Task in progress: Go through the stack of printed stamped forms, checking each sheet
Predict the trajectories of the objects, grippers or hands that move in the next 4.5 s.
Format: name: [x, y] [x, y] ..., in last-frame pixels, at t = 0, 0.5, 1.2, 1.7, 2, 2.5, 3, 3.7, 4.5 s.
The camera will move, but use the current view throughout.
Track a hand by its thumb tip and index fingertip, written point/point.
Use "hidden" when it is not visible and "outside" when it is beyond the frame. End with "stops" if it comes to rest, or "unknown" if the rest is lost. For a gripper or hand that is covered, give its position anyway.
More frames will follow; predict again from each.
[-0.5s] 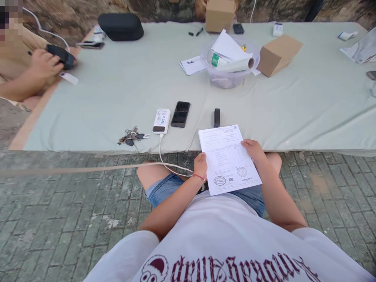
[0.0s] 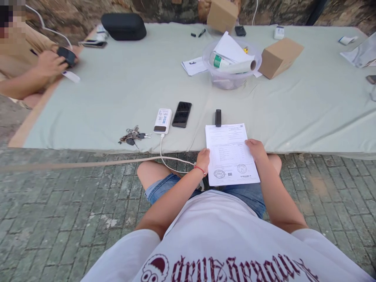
stack of printed stamped forms: [231, 154] [233, 154] [232, 158] [233, 157] [234, 157] [229, 162] [226, 160] [237, 160] [247, 160]
left hand: [212, 148]/[213, 152] [214, 151]/[214, 157] [214, 151]/[214, 157] [213, 153]/[215, 158] [214, 152]/[215, 157] [211, 159]/[211, 166] [207, 169]/[210, 169] [212, 170]/[216, 171] [208, 167]/[212, 167]
right hand: [244, 143]/[244, 146] [250, 144]/[248, 148] [227, 133]/[215, 120] [227, 136]/[215, 122] [225, 135]/[215, 122] [244, 159]/[250, 152] [236, 166]/[236, 164] [248, 167]/[246, 165] [253, 168]/[256, 162]

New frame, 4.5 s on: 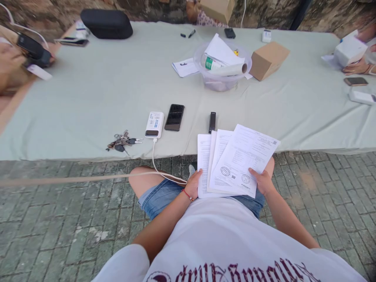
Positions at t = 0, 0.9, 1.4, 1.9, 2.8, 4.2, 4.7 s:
stack of printed stamped forms: [242, 161] [251, 158] [246, 160] [255, 159] [248, 160] [247, 160] [245, 160]
white sheet of dense text: [204, 164] [196, 163] [194, 158] [219, 165] [202, 161] [209, 160] [207, 163]
left hand: [204, 170]/[208, 169] [182, 167]/[184, 161] [187, 162]/[193, 156] [203, 166]/[203, 163] [194, 165]/[193, 165] [208, 163]/[204, 162] [212, 174]/[211, 167]
right hand: [249, 168]/[250, 163] [258, 166]/[264, 159] [253, 166]/[256, 162] [253, 167]/[254, 163] [253, 166]/[254, 162] [254, 165]/[254, 161] [253, 165]/[252, 159]

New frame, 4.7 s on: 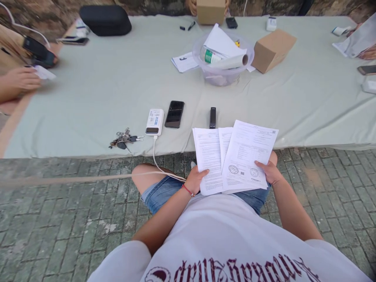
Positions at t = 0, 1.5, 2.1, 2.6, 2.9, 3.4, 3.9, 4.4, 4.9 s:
stack of printed stamped forms: [246, 157] [236, 153] [258, 110] [246, 124] [247, 120] [228, 129] [230, 157] [228, 155] [227, 156]
left hand: [212, 170]/[211, 164] [223, 168]/[222, 157] [223, 130]/[218, 115] [224, 139]/[218, 123] [224, 139]/[219, 131] [221, 147]/[220, 145] [216, 156]/[221, 160] [214, 156]/[219, 159] [213, 155]/[218, 158]
right hand: [255, 162]/[254, 156] [243, 161]/[243, 152] [251, 128]/[257, 110] [243, 134]/[246, 116] [240, 132]/[241, 119] [247, 141]/[243, 139] [248, 159]/[245, 162] [246, 157]/[243, 158] [244, 158]/[242, 158]

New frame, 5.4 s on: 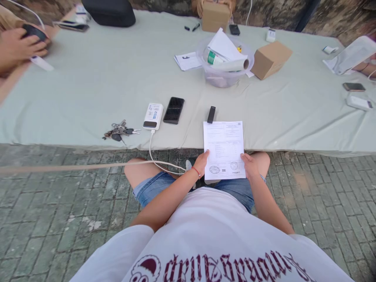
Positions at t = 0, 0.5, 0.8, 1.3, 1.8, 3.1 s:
stack of printed stamped forms: [224, 150] [226, 150] [225, 152] [223, 155] [223, 156] [230, 158]
left hand: [211, 149]/[215, 152] [212, 152]/[213, 156] [212, 152]/[213, 156] [209, 154]/[210, 158] [210, 154]/[210, 158] [209, 166]/[210, 167]
right hand: [241, 154]/[238, 155] [251, 150]/[249, 152] [231, 130]/[227, 126] [219, 131]/[209, 118] [219, 131]/[208, 120] [243, 159]/[243, 158]

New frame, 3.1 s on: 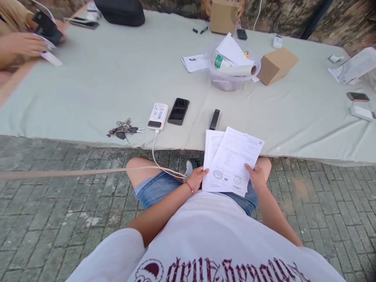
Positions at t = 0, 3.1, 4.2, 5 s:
stack of printed stamped forms: [231, 161] [229, 160] [226, 156] [246, 125]
left hand: [211, 169]/[211, 169] [205, 167]/[205, 165] [215, 169]/[213, 161] [225, 136]/[221, 125]
right hand: [245, 164]/[245, 162] [246, 162]/[246, 157] [233, 163]/[232, 156] [248, 140]/[249, 127]

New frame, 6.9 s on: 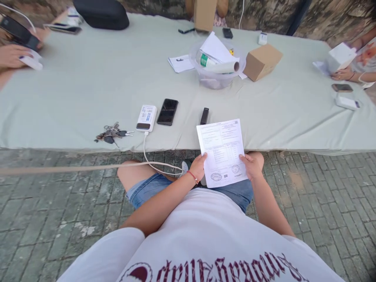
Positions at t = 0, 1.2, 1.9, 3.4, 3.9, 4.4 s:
stack of printed stamped forms: [223, 153] [225, 156] [223, 157] [237, 138] [233, 140] [221, 144]
left hand: [209, 153]/[212, 153] [201, 140]/[201, 144] [198, 131]/[195, 135] [211, 162]/[210, 168] [208, 165]/[208, 170] [197, 152]/[203, 152]
right hand: [239, 155]/[236, 155] [245, 155]/[242, 155] [240, 156]/[238, 155] [251, 149]/[254, 149] [248, 148]/[249, 149] [237, 150]/[237, 149]

